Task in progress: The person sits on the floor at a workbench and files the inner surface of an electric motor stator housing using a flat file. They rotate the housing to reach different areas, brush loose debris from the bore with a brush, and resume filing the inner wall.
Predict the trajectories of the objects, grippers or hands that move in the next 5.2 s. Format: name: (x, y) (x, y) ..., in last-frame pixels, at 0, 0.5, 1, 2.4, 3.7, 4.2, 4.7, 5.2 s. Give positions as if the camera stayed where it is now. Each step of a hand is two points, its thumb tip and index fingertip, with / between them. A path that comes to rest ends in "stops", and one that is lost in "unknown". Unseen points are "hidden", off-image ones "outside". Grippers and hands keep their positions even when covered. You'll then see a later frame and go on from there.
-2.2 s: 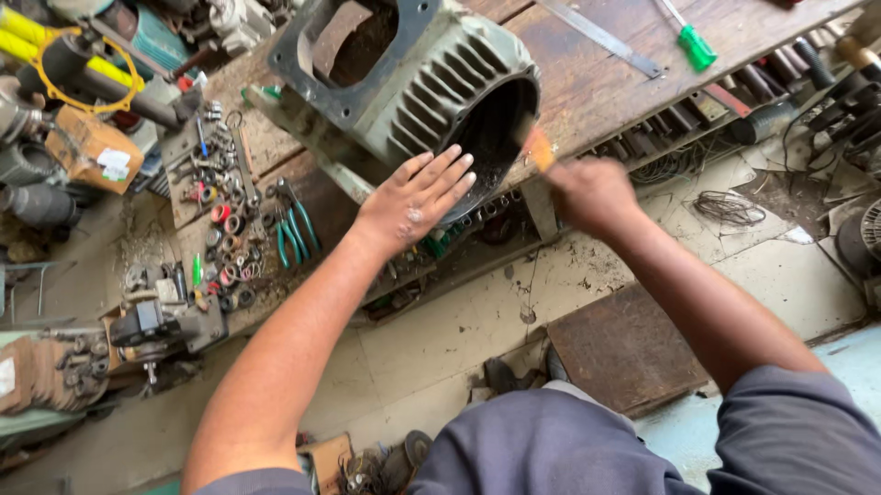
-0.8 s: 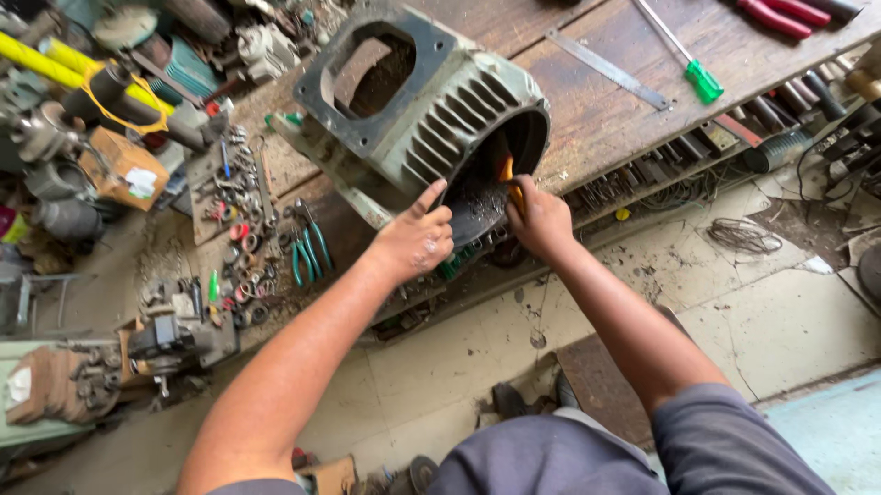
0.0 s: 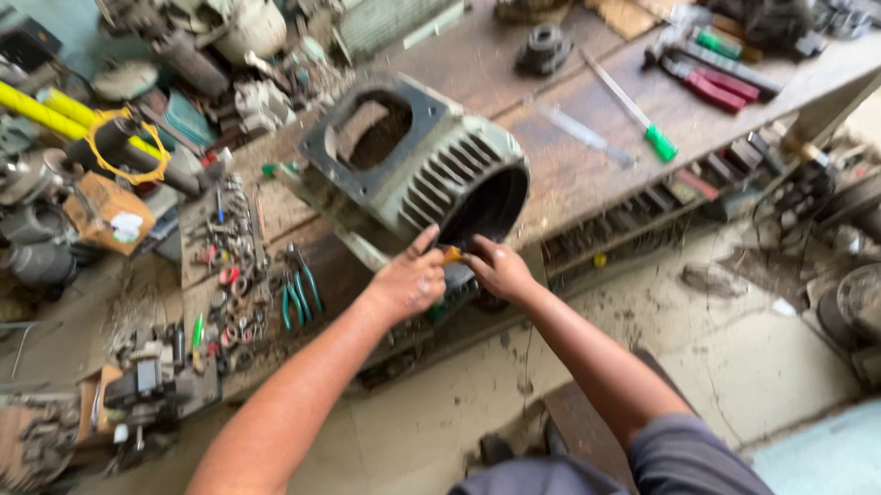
paintbrush with orange handle: (454, 254) (455, 245) (470, 242) (463, 243) (487, 278) (472, 242) (485, 231) (479, 223)
right hand: (457, 248)/(463, 242) (455, 246)/(457, 222) (469, 241)/(470, 233) (472, 229)/(468, 227) (501, 275)/(502, 281) (477, 255)/(477, 237) (487, 241)/(492, 226) (475, 230)/(478, 213)

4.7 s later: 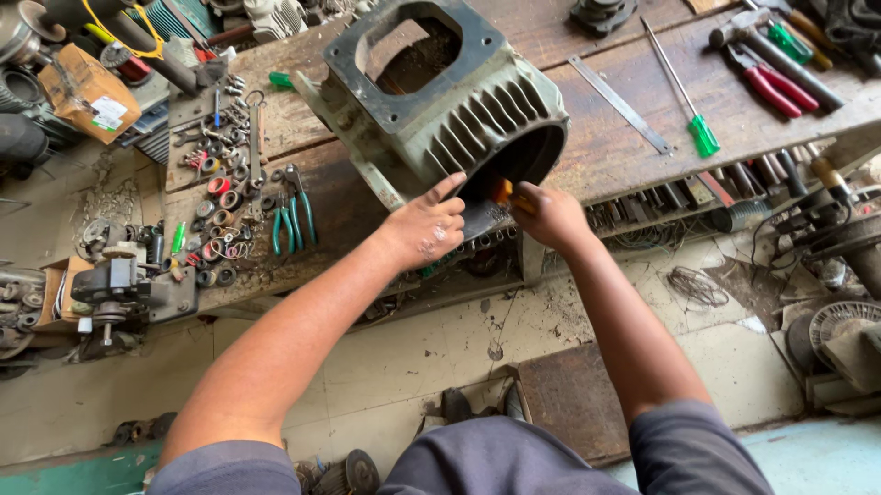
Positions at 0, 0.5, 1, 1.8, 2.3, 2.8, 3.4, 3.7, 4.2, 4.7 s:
paintbrush with orange handle: (507, 193) (506, 183) (489, 202) (548, 170) (538, 217) (507, 238) (518, 227) (531, 216) (500, 241) (542, 215)
right hand: (507, 204)/(515, 189) (500, 189)/(507, 171) (485, 193)/(485, 187) (550, 203)/(553, 193) (544, 238)/(547, 219) (526, 252)/(525, 236) (531, 239)/(527, 239) (532, 235)/(530, 230) (520, 244)/(516, 234) (538, 233)/(534, 225)

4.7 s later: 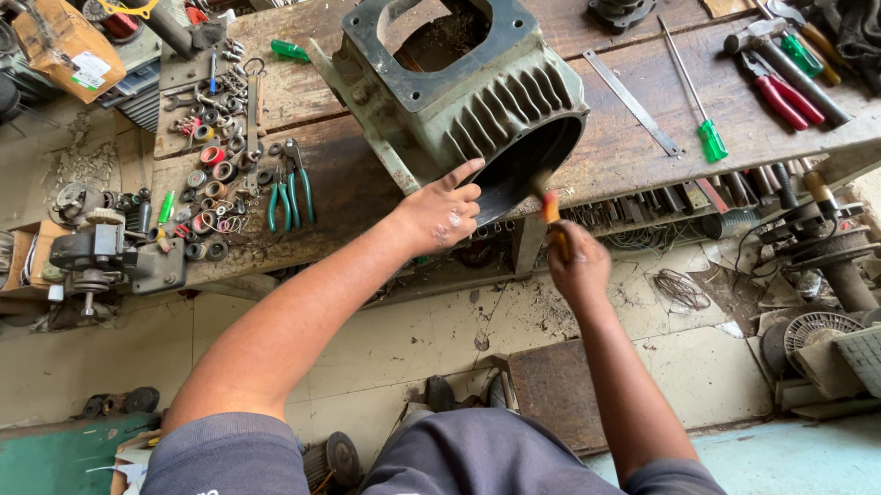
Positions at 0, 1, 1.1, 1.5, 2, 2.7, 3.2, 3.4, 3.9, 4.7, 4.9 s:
paintbrush with orange handle: (551, 209) (537, 169) (497, 201) (510, 184) (499, 209) (514, 224) (528, 167) (473, 203) (532, 172) (475, 211) (520, 197)
left hand: (458, 221)/(446, 229) (459, 224)/(448, 230) (450, 222)/(444, 233) (457, 223)/(448, 232) (459, 177)/(484, 149) (470, 190)/(477, 175) (469, 181)/(474, 173) stops
right hand: (545, 226)/(542, 219) (535, 198)/(534, 180) (513, 203)/(508, 187) (502, 196)/(498, 180) (515, 230)/(512, 218) (531, 238)/(523, 230) (516, 192)/(523, 178) (500, 200)/(495, 191) (527, 181)/(529, 166) (499, 221)/(498, 207) (520, 216)/(525, 205)

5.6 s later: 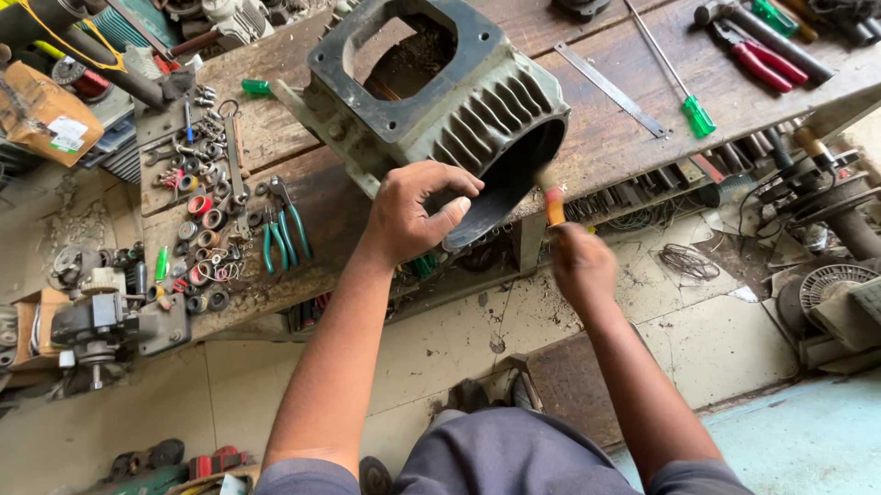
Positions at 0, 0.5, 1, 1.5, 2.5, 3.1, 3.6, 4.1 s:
paintbrush with orange handle: (553, 203) (565, 198) (534, 173) (604, 205) (655, 225) (685, 50) stops
flat steel hacksaw blade: (611, 91) (611, 91) (611, 91) (611, 91) (611, 91) (611, 91) (611, 91) (604, 123)
left hand: (460, 205)/(466, 193) (481, 203)/(490, 197) (499, 201)/(504, 189) (498, 199)/(505, 194) (479, 205)/(483, 204) (380, 194)/(405, 187) (301, 239)/(335, 231) (328, 168)/(354, 158)
right hand: (548, 245)/(549, 228) (554, 230)/(554, 207) (525, 207)/(531, 185) (587, 225)/(593, 212) (643, 244)/(647, 232) (698, 117)/(709, 78) (615, 138)/(627, 128) (610, 177)/(627, 153)

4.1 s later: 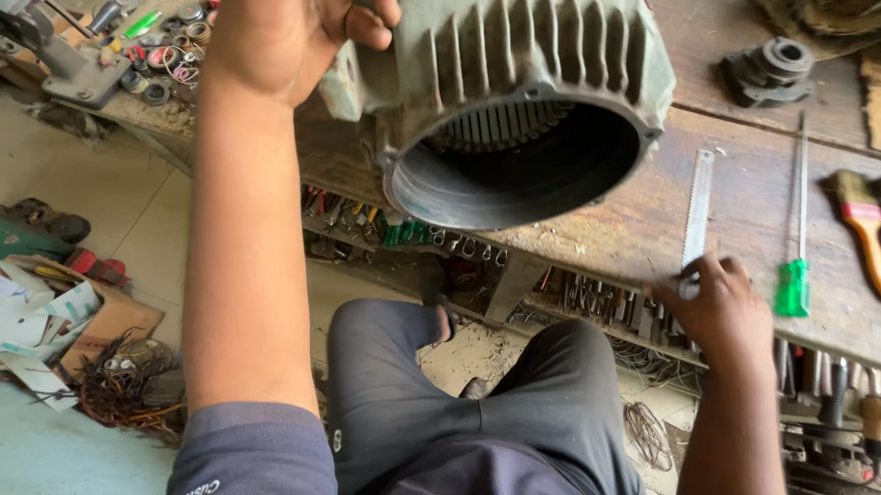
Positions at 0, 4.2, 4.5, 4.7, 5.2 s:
flat steel hacksaw blade: (697, 220) (540, 154) (540, 150) (540, 148) (532, 155)
right hand: (652, 289)/(689, 279) (558, 181)/(557, 146) (571, 176)/(572, 141) (566, 186)/(562, 141) (555, 185)/(555, 152)

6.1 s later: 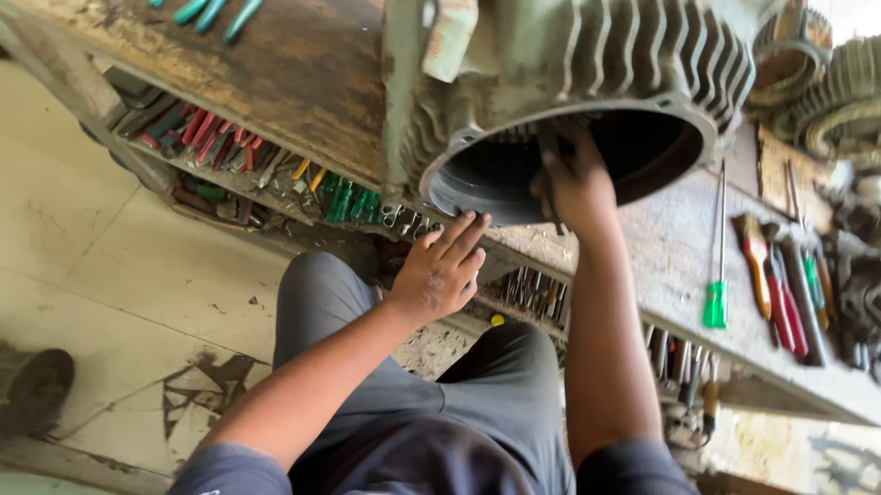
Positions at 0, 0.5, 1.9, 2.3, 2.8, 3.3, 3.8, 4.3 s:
flat steel hacksaw blade: (549, 172) (545, 154) (544, 153) (542, 164) (545, 183) (537, 172) (535, 155) hidden
right hand: (554, 168)/(559, 137) (543, 171)/(546, 141) (549, 199)/(547, 153) (560, 232)/(550, 179) (557, 247)/(550, 200) (542, 227)/(532, 177) (531, 208)/(529, 164) (534, 188)/(530, 139)

